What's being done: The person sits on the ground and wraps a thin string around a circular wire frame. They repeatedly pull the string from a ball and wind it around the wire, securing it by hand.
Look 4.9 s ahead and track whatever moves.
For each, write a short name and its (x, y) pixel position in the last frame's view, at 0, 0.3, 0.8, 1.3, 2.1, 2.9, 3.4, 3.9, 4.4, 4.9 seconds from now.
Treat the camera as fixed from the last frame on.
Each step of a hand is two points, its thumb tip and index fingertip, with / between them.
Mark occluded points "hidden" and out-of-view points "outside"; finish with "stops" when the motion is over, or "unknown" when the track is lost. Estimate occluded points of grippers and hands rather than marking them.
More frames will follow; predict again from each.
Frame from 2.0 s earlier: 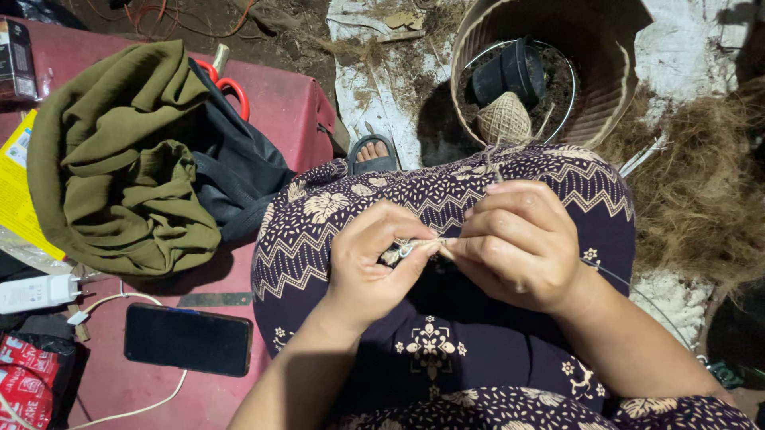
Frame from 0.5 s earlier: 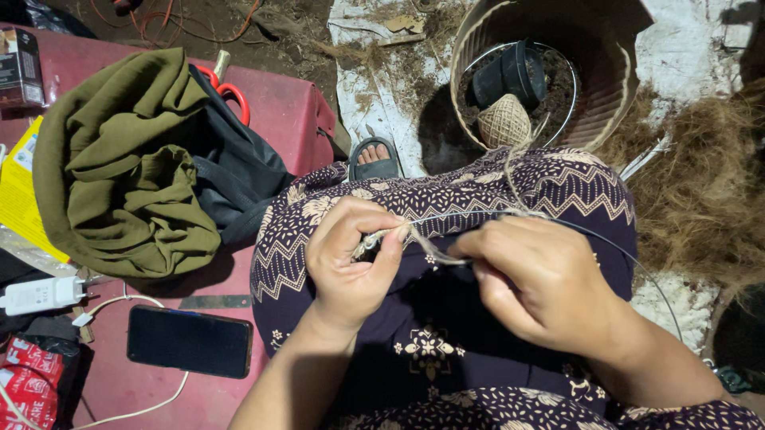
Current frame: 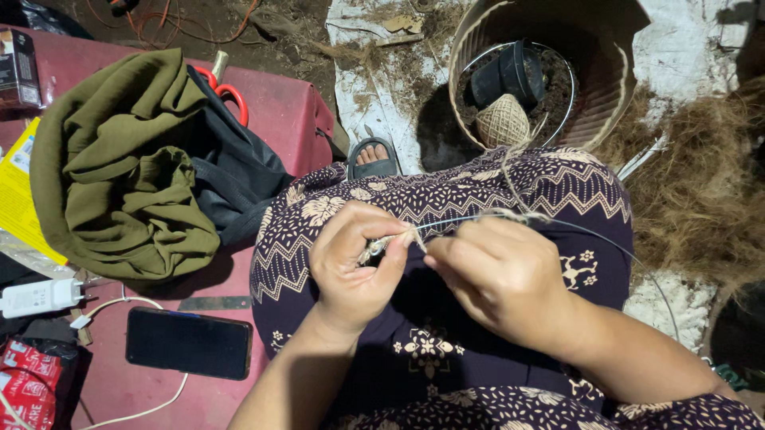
thin curved metal wire: (574, 227) (592, 239) (579, 239) (586, 240) (593, 241) (447, 235) (577, 241) (572, 238) (574, 239) (578, 235)
beige twine string: (490, 214) (431, 233) (431, 231) (434, 235) (435, 239) (441, 245) (417, 228) (425, 230) (426, 233) (428, 236)
left hand: (406, 232)/(402, 228) (412, 236)/(408, 232) (423, 243)/(414, 239) (430, 249)/(420, 246) (429, 254)/(419, 248) (420, 237)/(410, 235) (406, 228)/(396, 226) (417, 236)/(408, 231) (421, 242)/(412, 238) (423, 243)/(415, 238)
right hand: (428, 263)/(433, 254) (444, 231)/(447, 224) (439, 224)/(448, 221) (445, 230)/(451, 224) (470, 234)/(457, 228) (462, 245)/(465, 237) (427, 228)/(434, 223) (436, 232)/(439, 227) (436, 233)/(446, 231) (439, 238)/(453, 238)

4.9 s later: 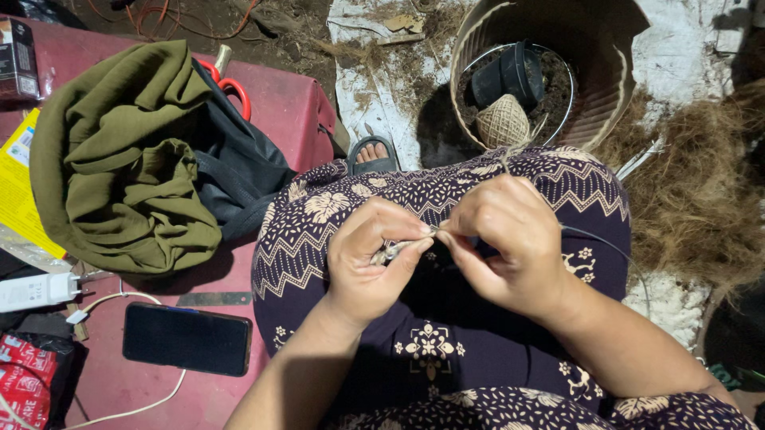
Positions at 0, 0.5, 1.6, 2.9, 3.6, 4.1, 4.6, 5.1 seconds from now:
thin curved metal wire: (582, 233) (588, 226) (504, 190) (498, 120) (528, 82) (474, 135) (477, 93) (529, 63)
beige twine string: (433, 233) (436, 239) (476, 213) (457, 132) (422, 113) (506, 143) (462, 102) (442, 160)
left hand: (428, 240)/(420, 235) (435, 243)/(433, 236) (359, 235)/(356, 246) (229, 286)/(237, 294) (205, 280)/(213, 275) (232, 271)/(240, 281) (244, 267)/(250, 276) (236, 271)/(249, 276)
right hand: (443, 236)/(458, 235) (440, 234)/(456, 238) (572, 188)/(591, 187) (620, 150)/(611, 160) (616, 151)/(602, 149) outside (692, 43)/(679, 46) (622, 114)/(616, 118)

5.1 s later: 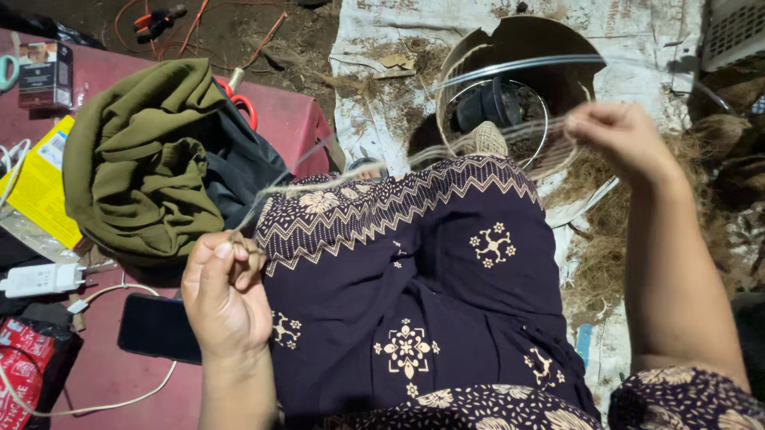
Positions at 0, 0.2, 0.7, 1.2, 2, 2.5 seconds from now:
thin curved metal wire: (478, 74) (438, 55) (459, 158) (461, 166) (465, 231) (455, 195)
beige twine string: (412, 160) (428, 182) (483, 143) (424, 167) (491, 126) (391, 184)
left hand: (222, 247)/(233, 253) (223, 239)/(232, 245) (259, 255)/(263, 265) (270, 256)/(276, 264) (289, 266)/(294, 272) (346, 242)/(352, 252)
right hand: (575, 128)/(571, 132) (640, 182)/(632, 196) (680, 63)/(660, 73) (573, 99)/(570, 99) (639, 81)/(650, 69) (461, 292)/(444, 261)

